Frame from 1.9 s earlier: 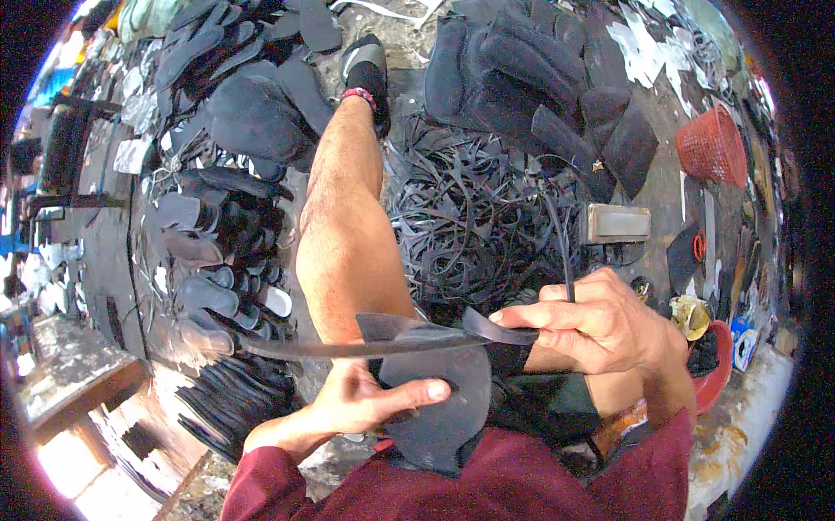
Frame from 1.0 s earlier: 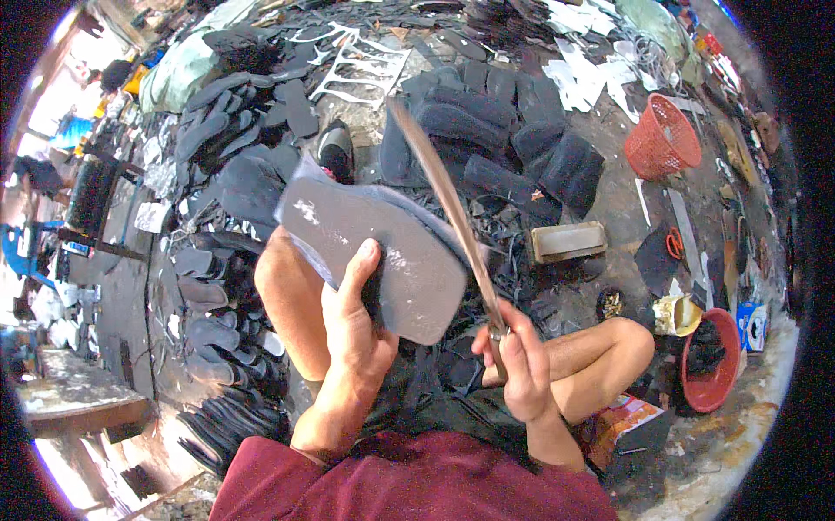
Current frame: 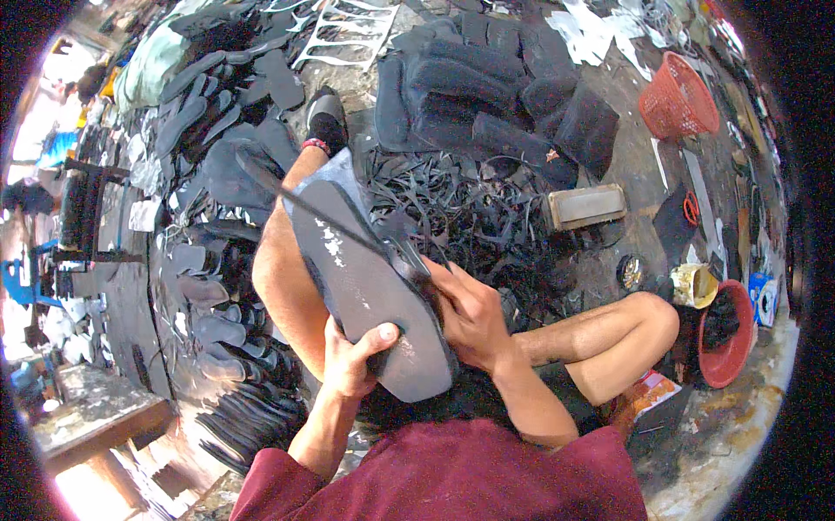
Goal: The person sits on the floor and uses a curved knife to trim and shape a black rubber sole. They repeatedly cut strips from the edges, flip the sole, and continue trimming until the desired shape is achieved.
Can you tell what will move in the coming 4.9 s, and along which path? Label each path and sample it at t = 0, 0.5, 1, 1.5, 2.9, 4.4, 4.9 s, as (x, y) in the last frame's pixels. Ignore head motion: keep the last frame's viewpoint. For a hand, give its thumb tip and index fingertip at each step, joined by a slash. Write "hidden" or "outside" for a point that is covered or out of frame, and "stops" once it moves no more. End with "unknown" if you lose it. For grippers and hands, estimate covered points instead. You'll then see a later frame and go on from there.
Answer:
curved knife with wooden handle: (363, 242) (353, 264) (411, 328) (322, 334) (372, 273) (500, 296) (596, 258)
black rubber sole: (368, 287) (362, 373) (355, 372) (368, 380) (355, 275) (120, 107) hidden
left hand: (394, 328)/(374, 292) (331, 315)/(348, 288) (343, 336)/(353, 319) (386, 352)/(393, 324) (399, 325)/(387, 305) (196, 112)/(144, 105) (481, 158)/(484, 144)
right hand: (430, 289)/(419, 255) (430, 355)/(421, 320) (482, 361)/(499, 310) (423, 297)/(368, 277) (453, 323)/(437, 294) (540, 350)/(537, 303) (613, 334)/(603, 304)

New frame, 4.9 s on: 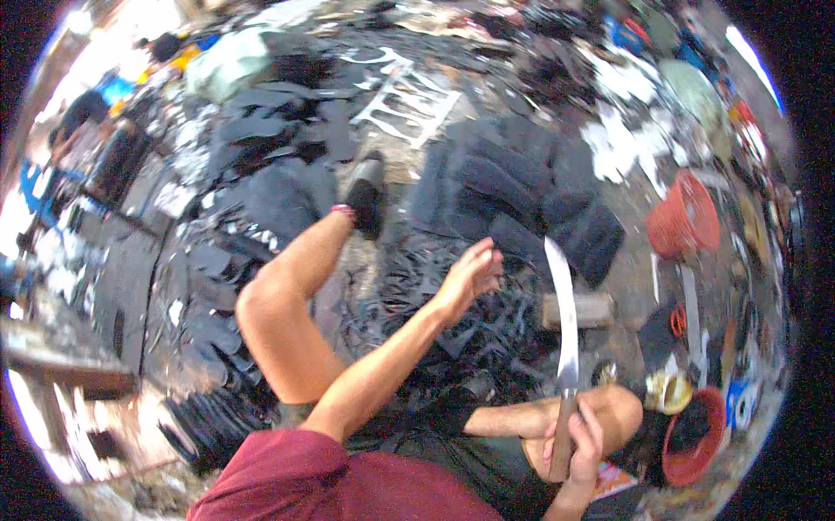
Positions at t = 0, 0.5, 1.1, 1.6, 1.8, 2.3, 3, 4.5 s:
curved knife with wooden handle: (569, 354) (608, 323) (599, 331) (565, 329) (553, 322) (597, 290) (585, 456) (424, 295)
black rubber sole: (524, 245) (524, 245) (536, 256) (533, 256) (480, 249) (389, 308) (356, 407) (384, 395)
left hand: (492, 256)/(498, 244) (585, 370)/(600, 323) (524, 280)/(531, 261) (518, 256)/(519, 248) (477, 260)/(467, 230) (335, 257)/(329, 236) (336, 336)/(359, 335) (331, 359)/(377, 344)
right hand: (572, 418)/(569, 394) (638, 378)/(634, 340) (596, 352)/(596, 348) (559, 350)/(558, 346) (549, 346)/(548, 343) (587, 330)/(603, 310) (574, 455)/(589, 430) (470, 332)/(453, 303)

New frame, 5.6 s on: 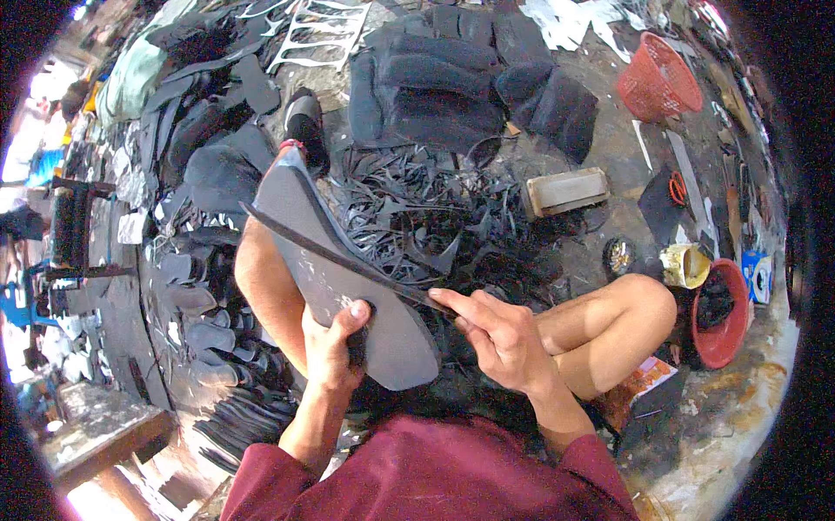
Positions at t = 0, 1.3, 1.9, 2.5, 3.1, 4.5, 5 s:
curved knife with wooden handle: (368, 272) (371, 300) (320, 280) (466, 291) (343, 232) (589, 164) (551, 203)
black rubber sole: (346, 276) (332, 368) (358, 365) (335, 225) (334, 275) (460, 247) (156, 83)
left hand: (360, 307)/(345, 275) (326, 315)/(332, 294) (321, 343)/(357, 300) (346, 234)/(346, 213) (374, 331)/(365, 295) (366, 338)/(409, 296) (146, 152)/(170, 161)
right hand: (468, 321)/(442, 293) (449, 328)/(427, 304) (412, 246)/(390, 251) (508, 366)/(508, 336) (418, 299)/(401, 262) (522, 200)/(526, 184) (528, 224)/(518, 219)

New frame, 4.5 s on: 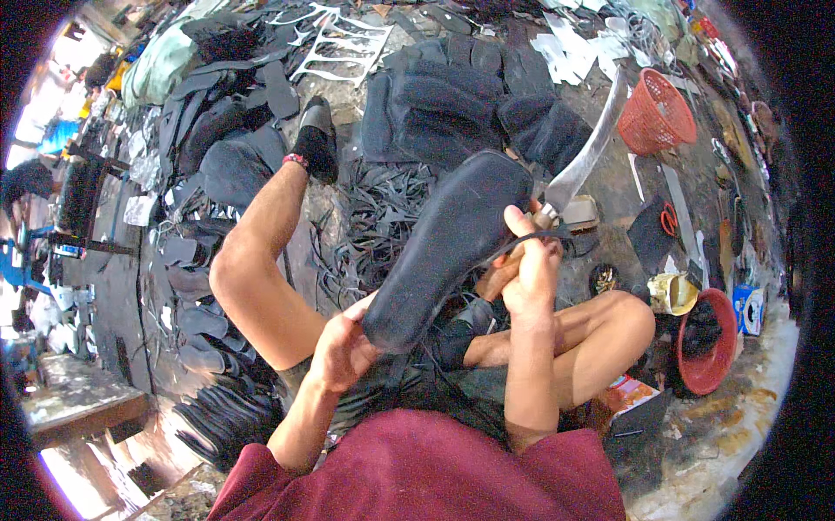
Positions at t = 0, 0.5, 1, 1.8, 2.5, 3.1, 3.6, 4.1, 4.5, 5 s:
curved knife with wooden handle: (569, 182) (536, 221) (520, 244) (550, 223) (415, 300) (357, 263) (329, 206) (408, 242) (382, 324) (348, 316)
black rubber sole: (446, 247) (193, 70) hidden hidden hidden hidden hidden hidden hidden hidden
black rubber sole with white marks: (441, 146) (441, 146) (441, 154) (429, 250) (265, 235) (315, 266) (330, 269) (364, 326) (301, 378) (301, 360)
black rubber sole blank: (446, 128) (446, 128) (446, 136) (475, 246) (302, 174) (363, 220) (379, 231) (322, 228) stops
left hand: (353, 319)/(396, 290) (176, 130)/(193, 145) (425, 135)/(389, 119) (411, 260)/(349, 205) (266, 225)/(254, 213) (326, 274)/(284, 246) (345, 290)/(297, 247) (336, 273)/(337, 258) (282, 285)/(306, 292) (290, 300)/(307, 299)
right hand: (505, 211)/(511, 199) (513, 239)/(505, 235) (492, 273)/(496, 263) (482, 275)/(497, 271) (470, 359)/(464, 334) (421, 327)/(418, 316) (346, 254)/(353, 224) (398, 359)/(411, 287) (437, 360)/(427, 335) (411, 345)/(393, 320)

